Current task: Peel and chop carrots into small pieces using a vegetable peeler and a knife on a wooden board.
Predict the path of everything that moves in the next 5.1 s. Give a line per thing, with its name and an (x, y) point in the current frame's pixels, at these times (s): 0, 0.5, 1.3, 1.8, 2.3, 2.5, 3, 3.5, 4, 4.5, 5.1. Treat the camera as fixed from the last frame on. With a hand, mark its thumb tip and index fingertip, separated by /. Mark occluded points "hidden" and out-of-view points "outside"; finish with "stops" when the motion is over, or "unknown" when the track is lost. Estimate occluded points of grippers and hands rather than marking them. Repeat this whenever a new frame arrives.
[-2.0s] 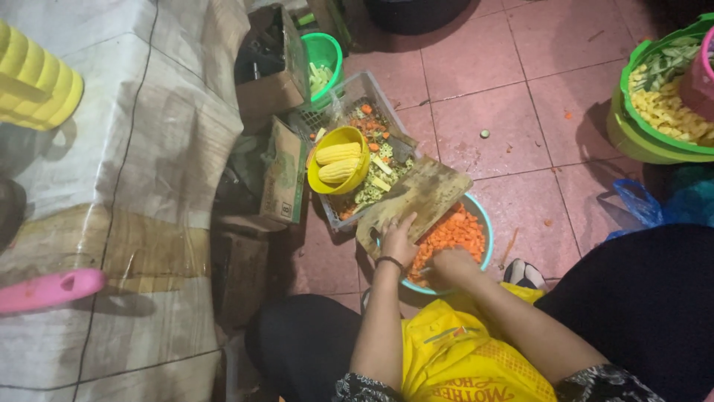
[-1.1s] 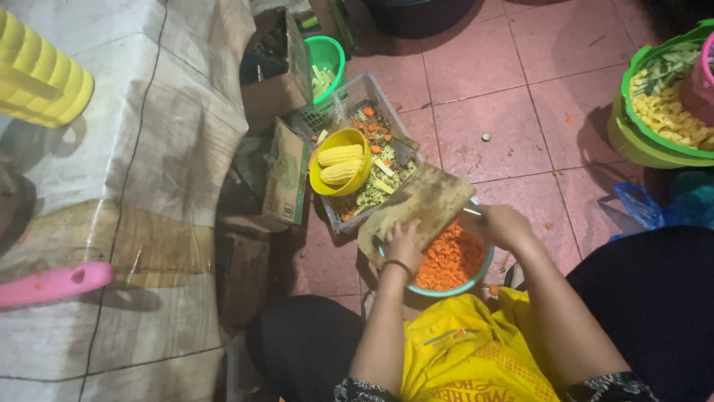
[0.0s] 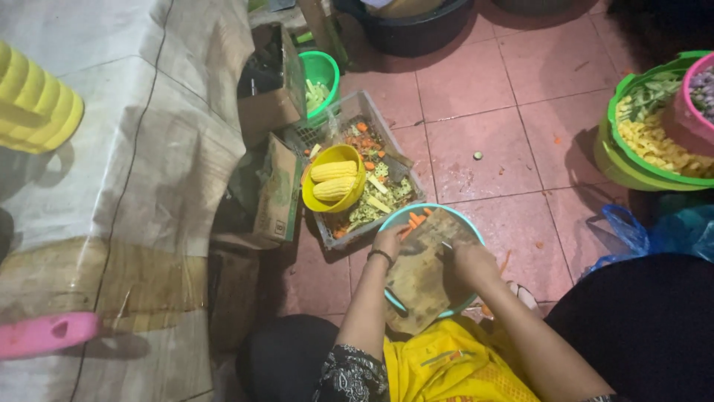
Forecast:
broad-bladed knife: (445, 249) (448, 250) (454, 243) (449, 239) (451, 234) (446, 236) (443, 234) (435, 234) (437, 211) (435, 238) (426, 240)
large peeled carrot: hidden hidden (405, 217) (437, 261) (436, 253) (433, 254) (432, 254) (430, 252) (429, 255) (425, 261) (427, 263)
left hand: (402, 227)/(411, 225) (400, 221)/(400, 227) (392, 222)/(392, 210) (437, 265)/(437, 253) (438, 258)/(439, 247) (436, 256)/(437, 247) (438, 256)/(435, 245) (435, 262)/(433, 243) (429, 266)/(421, 248) (425, 269)/(427, 251) (429, 265)/(428, 256)
right hand: (460, 253)/(458, 252) (461, 255)/(462, 256) (459, 252)/(466, 249) (455, 248)/(456, 235) (453, 245)/(459, 232) (446, 249)/(456, 241) (443, 242)/(452, 239) (442, 248)/(445, 241) (442, 220)/(442, 201) (437, 255)/(441, 243) (435, 253)/(438, 242)

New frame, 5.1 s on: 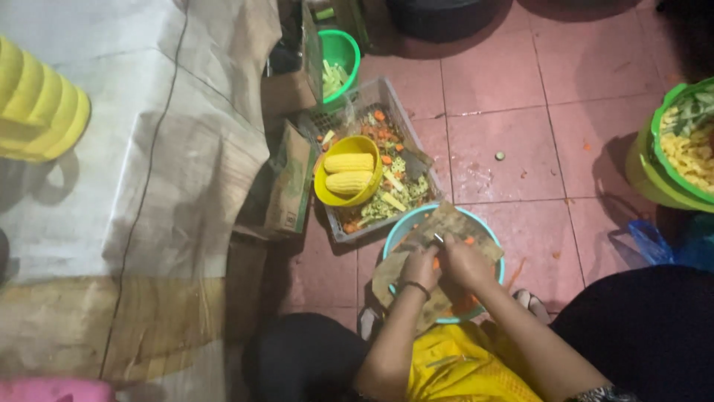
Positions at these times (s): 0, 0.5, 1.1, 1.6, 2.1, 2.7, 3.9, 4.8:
broad-bladed knife: (437, 241) (445, 249) (441, 252) (448, 250) (446, 255) (445, 253) stops
right hand: (446, 255)/(449, 244) (450, 261)/(459, 257) (456, 273)/(459, 266) (465, 274)/(468, 264) (471, 281)/(466, 266) (464, 269)/(464, 260) (463, 274)/(465, 261) (459, 268)/(465, 262)

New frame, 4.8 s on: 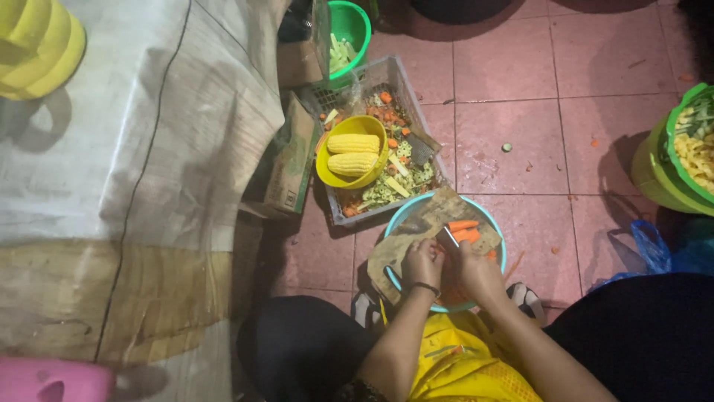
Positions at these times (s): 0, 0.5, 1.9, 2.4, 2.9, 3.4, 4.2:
wooden cutting board: (433, 248) (433, 248) (452, 253) (459, 249) stops
broad-bladed knife: (448, 239) (445, 240) (452, 238) (447, 235) (464, 242) (456, 248) (454, 245)
large peeled carrot: (435, 252) (436, 249) (486, 242) (486, 242) (452, 259) (445, 256) (446, 251)
left hand: (441, 256)/(436, 247) (439, 252)/(436, 247) (438, 245)/(419, 220) (444, 251)/(430, 220) (452, 265)/(445, 251) (447, 263)/(444, 255) (449, 257)/(447, 243)
right hand: (461, 260)/(468, 254) (462, 262)/(466, 254) (460, 253)/(468, 232) (454, 252)/(461, 245) (465, 257)/(474, 234) (459, 264)/(471, 254) (459, 262)/(468, 238)

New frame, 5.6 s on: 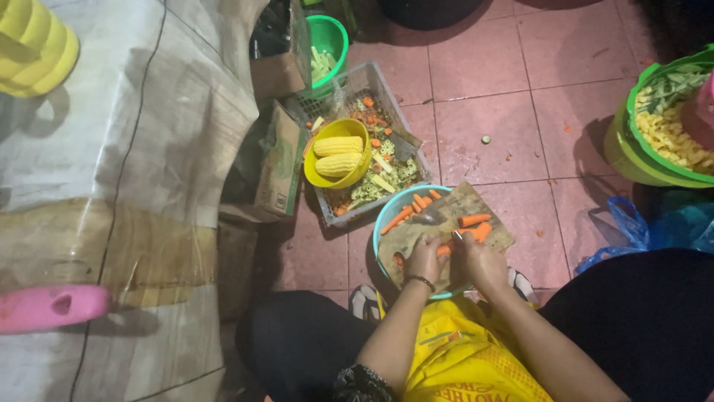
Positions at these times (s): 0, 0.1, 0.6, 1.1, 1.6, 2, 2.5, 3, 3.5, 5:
broad-bladed knife: (457, 238) (457, 237) (451, 231) (449, 235) (448, 238) (444, 246) (442, 243) (440, 248) (437, 241) (453, 225)
left hand: (446, 258)/(443, 240) (446, 257)/(445, 241) (443, 251)/(446, 234) (441, 249)/(444, 235) (440, 250)/(442, 237) (437, 255)/(438, 250) (430, 253)/(434, 249) (433, 260)/(434, 257) (427, 255)/(430, 255) (428, 257)/(425, 255)
right hand: (460, 249)/(467, 242) (461, 249)/(467, 242) (454, 247)/(462, 233) (455, 249)/(463, 240) (454, 249)/(461, 248) (446, 266)/(456, 253) (446, 256)/(455, 247) (439, 266)/(449, 256) (441, 255)/(446, 250) (456, 236)/(466, 219)

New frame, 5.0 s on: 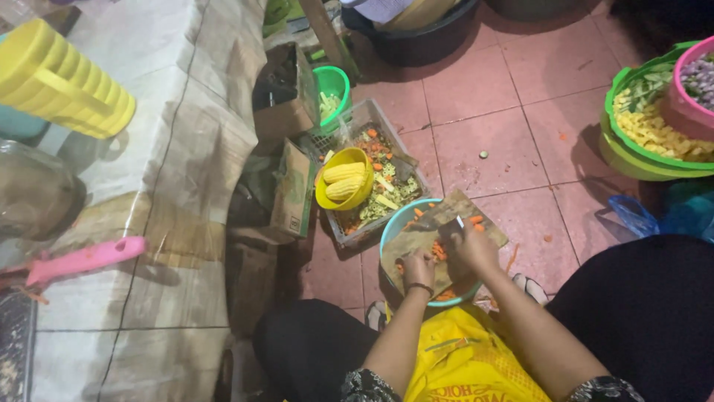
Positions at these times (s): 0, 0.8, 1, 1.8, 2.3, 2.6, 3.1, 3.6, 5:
broad-bladed knife: (452, 228) (459, 232) (433, 251) (446, 235) (443, 234) (450, 234) (443, 237) stops
large peeled carrot: (438, 252) (441, 248) (444, 239) (452, 224) (452, 224) hidden hidden hidden hidden
flat carrot slice: hidden (421, 215) (407, 223) (434, 248) stops
left hand: (433, 261)/(430, 260) (416, 221)/(414, 214) (407, 227)/(404, 222) (441, 252)/(438, 243) (437, 248)/(439, 245) (438, 254)/(438, 246) (438, 251)/(436, 249) (439, 252)/(436, 247) (440, 258)/(438, 241)
right hand: (455, 238)/(464, 221) (464, 241)/(474, 233) (435, 264)/(437, 250) (445, 242)/(454, 235) (446, 251)/(454, 233) (450, 246)/(458, 230) (450, 246)/(457, 241) (446, 243)/(456, 232) (444, 249)/(455, 242)

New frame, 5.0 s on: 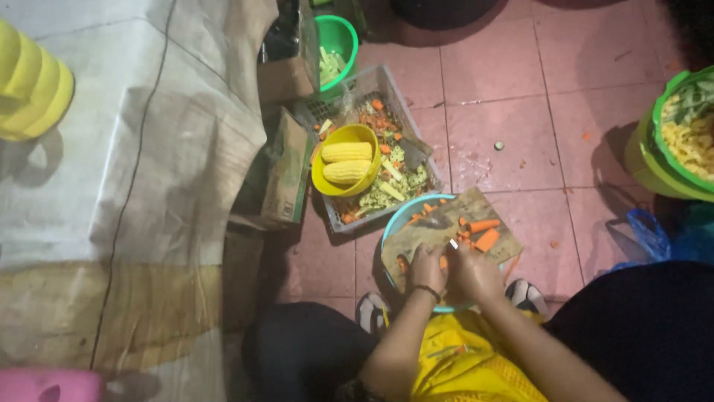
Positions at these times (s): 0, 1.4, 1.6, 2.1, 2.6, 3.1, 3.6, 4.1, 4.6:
broad-bladed knife: (452, 247) (447, 246) (443, 247) (442, 245) (438, 253) (510, 220) (512, 219) (455, 243) (444, 241)
flat carrot slice: (486, 240) (486, 240) (486, 240) (486, 240) (486, 240) (473, 234) (472, 228) (437, 266) (431, 252)
flat carrot slice: (443, 262) (438, 267) (443, 264) (455, 255) (468, 246) hidden hidden hidden hidden
left hand: (444, 267)/(444, 248) (435, 268)/(438, 258) (433, 264)/(438, 255) (433, 267)/(434, 260) (432, 256)/(433, 256) (476, 253)/(477, 240) (461, 234)/(466, 224) (425, 259)/(423, 252) (439, 256)/(433, 250)
right hand: (451, 261)/(463, 254) (448, 256)/(459, 253) (441, 256)/(454, 253) (446, 259)/(456, 242) (444, 263)/(449, 253) (509, 219)/(522, 212) (512, 219)/(528, 218) (458, 255)/(466, 244) (449, 253)/(460, 250)

